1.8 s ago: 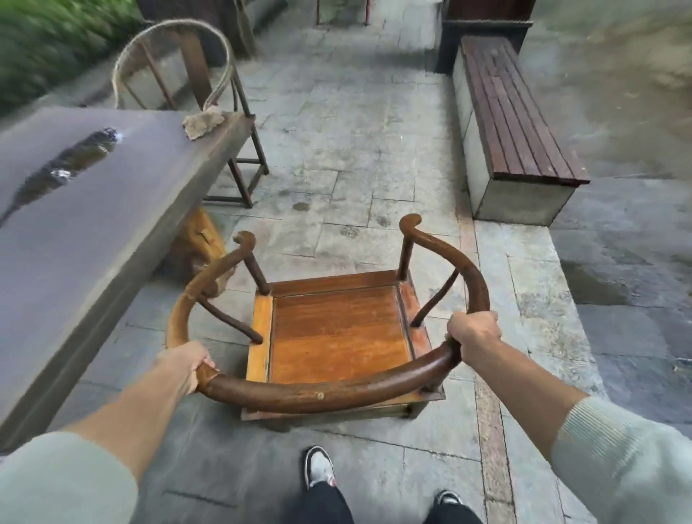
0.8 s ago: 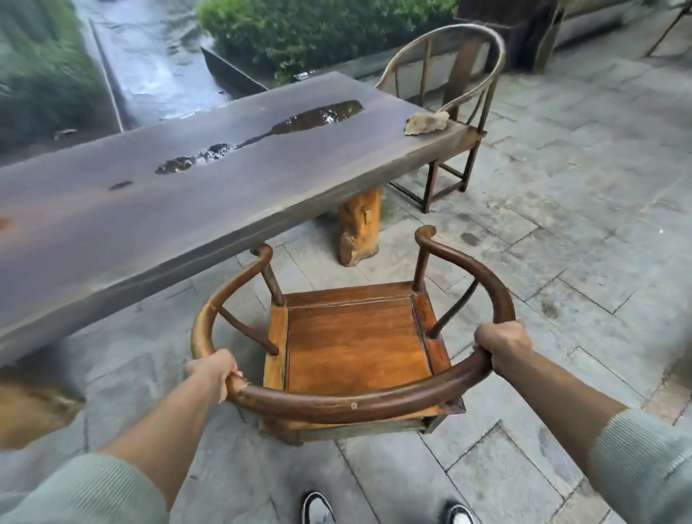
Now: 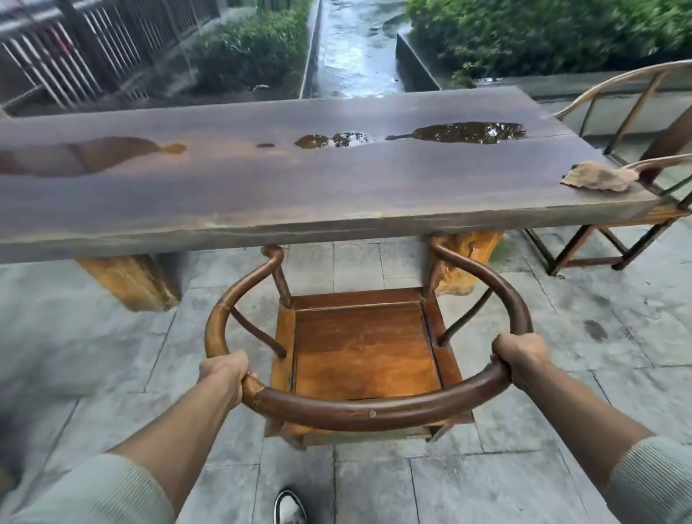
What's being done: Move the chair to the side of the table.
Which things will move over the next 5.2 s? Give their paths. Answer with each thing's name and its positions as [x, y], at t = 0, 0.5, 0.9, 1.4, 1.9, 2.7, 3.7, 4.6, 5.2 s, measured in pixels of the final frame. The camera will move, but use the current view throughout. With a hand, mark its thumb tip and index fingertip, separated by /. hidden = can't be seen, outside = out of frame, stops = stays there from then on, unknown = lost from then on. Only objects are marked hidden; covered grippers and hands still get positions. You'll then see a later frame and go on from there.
dark wooden horseshoe-back chair: [363, 350] [371, 351] [376, 349] [370, 390] stops
left hand: [245, 365]/[241, 368] [244, 370]/[244, 367] [245, 370]/[241, 370] [247, 356]/[242, 379] [116, 368]/[88, 389] outside outside outside outside
right hand: [501, 347]/[503, 350] [500, 349]/[505, 346] [499, 334]/[507, 341] [474, 333]/[504, 320] [251, 328]/[277, 308] outside outside outside outside

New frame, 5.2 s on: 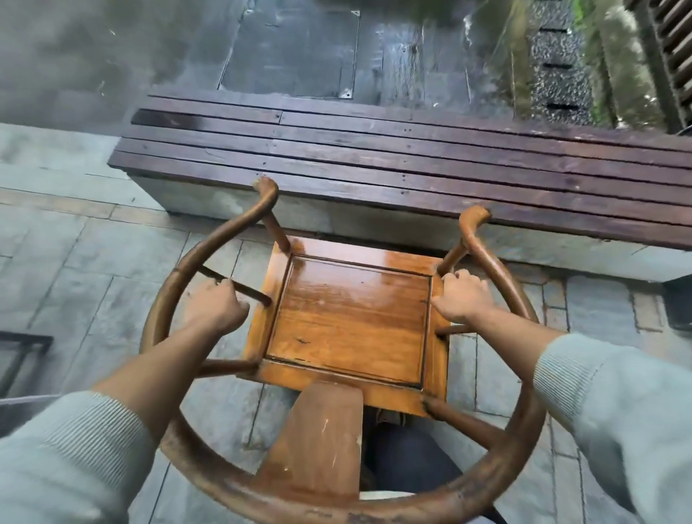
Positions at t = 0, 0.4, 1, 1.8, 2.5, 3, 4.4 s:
light wooden horseshoe-back chair: [348, 321] [348, 321] [346, 334] [347, 338] [292, 342] [230, 348] [266, 386]
left hand: [241, 301]/[227, 292] [187, 344]/[183, 328] [167, 382]/[159, 373] [178, 389]/[180, 385] [128, 486]/[127, 488] outside [398, 416]/[391, 421]
right hand: [434, 296]/[448, 281] [428, 320]/[442, 303] [477, 452]/[519, 461] [477, 448]/[478, 443] [419, 353]/[423, 338] [320, 286]/[327, 268] [174, 265]/[172, 269]

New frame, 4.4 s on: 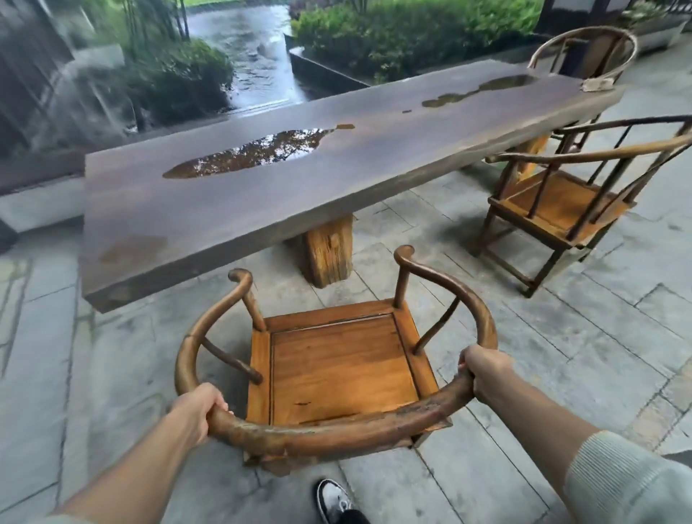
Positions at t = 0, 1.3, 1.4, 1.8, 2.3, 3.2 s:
light wooden horseshoe-back chair: [341, 370] [292, 341] [295, 343] [290, 341] [298, 342] [293, 350]
left hand: [221, 415]/[225, 409] [188, 415]/[181, 405] [189, 418]/[184, 408] [175, 415]/[179, 405] [183, 415]/[183, 405] [222, 364]/[187, 351]
right hand: [466, 364]/[466, 361] [390, 291]/[391, 291] [391, 294]/[394, 293] [382, 296]/[383, 296] [390, 297]/[389, 296] [352, 305]/[360, 275]

